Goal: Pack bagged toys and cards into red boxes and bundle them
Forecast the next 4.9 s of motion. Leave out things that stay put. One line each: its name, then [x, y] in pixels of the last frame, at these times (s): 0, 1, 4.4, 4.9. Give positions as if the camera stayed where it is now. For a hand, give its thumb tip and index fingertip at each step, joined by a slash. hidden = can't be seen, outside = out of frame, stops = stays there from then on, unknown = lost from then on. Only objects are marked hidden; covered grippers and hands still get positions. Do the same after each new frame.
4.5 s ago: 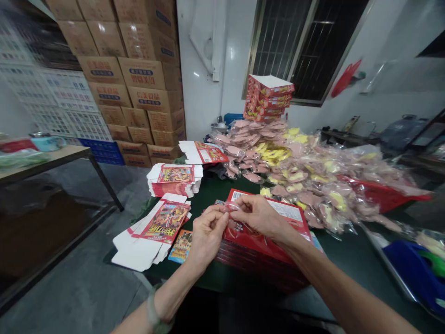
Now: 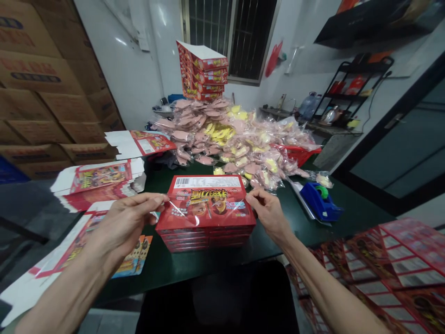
stack of red boxes: [207, 212] [205, 209] outside hidden
clear plastic wrapping bag: [207, 206] [206, 203] outside hidden
left hand: [163, 202]/[165, 200] [163, 189]/[155, 192] [311, 319]/[297, 302] [263, 305]/[265, 285]
right hand: [248, 197]/[248, 202] [248, 191]/[253, 196] outside unknown

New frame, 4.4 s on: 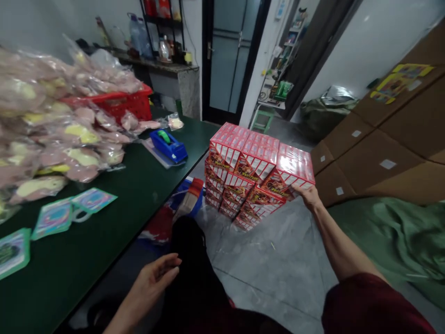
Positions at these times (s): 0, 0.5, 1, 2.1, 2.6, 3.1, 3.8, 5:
left hand: [180, 269]/[180, 257] outside/[113, 310] unknown

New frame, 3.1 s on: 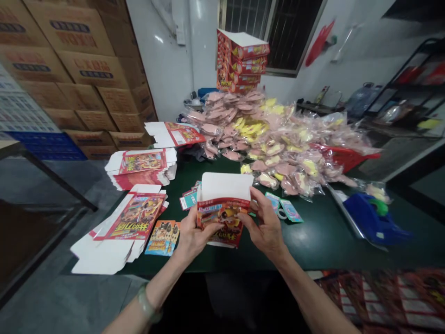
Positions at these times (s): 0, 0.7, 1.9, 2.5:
red printed toy box: [223, 215] [228, 226] [235, 231] [235, 235]
left hand: [220, 223]/[211, 209] [214, 217]/[206, 200] [215, 221]/[215, 226] [223, 231]/[229, 224]
right hand: [241, 215]/[249, 191] [248, 221]/[245, 209] [260, 222]/[252, 218] [254, 229]/[250, 223]

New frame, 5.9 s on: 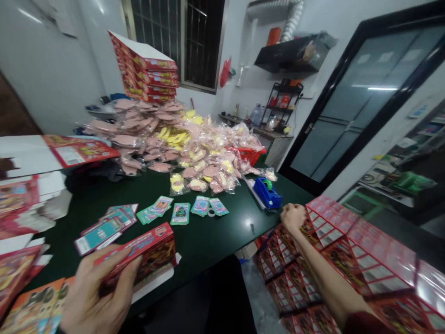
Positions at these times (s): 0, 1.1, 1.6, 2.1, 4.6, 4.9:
bagged pink toy: hidden hidden hidden hidden [170, 159] [172, 188]
left hand: [140, 257]/[127, 251] [139, 268]/[123, 253] [139, 269]/[142, 249] [138, 266]/[151, 251] unknown
right hand: [284, 203]/[286, 202] [143, 262]/[171, 222] [143, 260]/[169, 223] [146, 257]/[168, 222] [170, 153]/[167, 162] [146, 205]/[151, 200]

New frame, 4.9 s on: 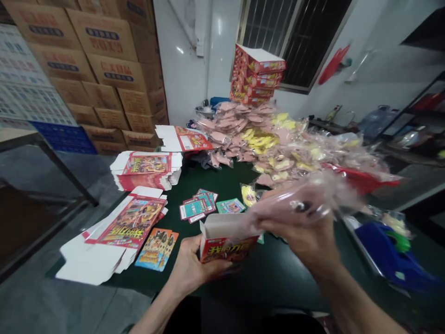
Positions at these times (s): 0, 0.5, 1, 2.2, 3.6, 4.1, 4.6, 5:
red printed toy box: [228, 243] [228, 256] [224, 262] [197, 292] [195, 285] [196, 286] [199, 278] [220, 271]
bagged pink toy: [296, 204] [257, 241] [237, 277] hidden hidden hidden hidden hidden
teal card with red and white border: [193, 209] [193, 209] [193, 209] [192, 209] hidden hidden hidden [240, 258]
small green picture card: [234, 207] [234, 207] [234, 207] [234, 207] [234, 207] [233, 206] [235, 200] [243, 267]
left hand: [230, 261]/[228, 248] [237, 283]/[227, 270] [234, 288]/[225, 267] [193, 301]/[197, 285] [194, 293]/[196, 282] [193, 296]/[195, 282] [193, 295]/[191, 283] [213, 291]/[214, 267]
right hand: [261, 210]/[265, 207] [248, 246]/[254, 244] [259, 278]/[247, 270] [182, 216]/[191, 206] [228, 218]/[233, 211] [235, 212]/[232, 214] [238, 202]/[238, 205] [273, 258]/[267, 260]

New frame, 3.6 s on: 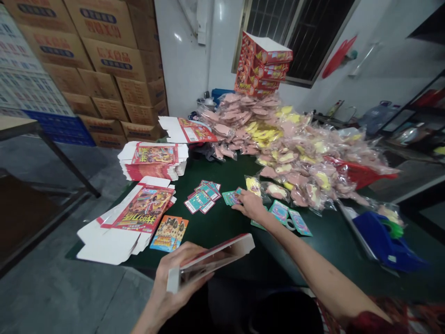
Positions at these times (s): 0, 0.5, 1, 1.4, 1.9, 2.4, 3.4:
red printed toy box: [211, 263] [211, 263] [213, 257] [233, 250] [229, 252] [236, 241] [241, 243]
small green picture card: [239, 196] [238, 196] [241, 189] [264, 235] hidden hidden hidden
left hand: [210, 269]/[211, 260] [210, 271]/[211, 259] [209, 270]/[206, 261] [227, 268]/[227, 247] [226, 271]/[214, 230] [223, 240]/[223, 224] [227, 241]/[224, 230]
right hand: [233, 207]/[238, 201] [240, 202]/[237, 203] [244, 191]/[244, 195] [290, 232]/[288, 232] [231, 275]/[237, 253] [258, 241]/[269, 225] [264, 257]/[261, 243]

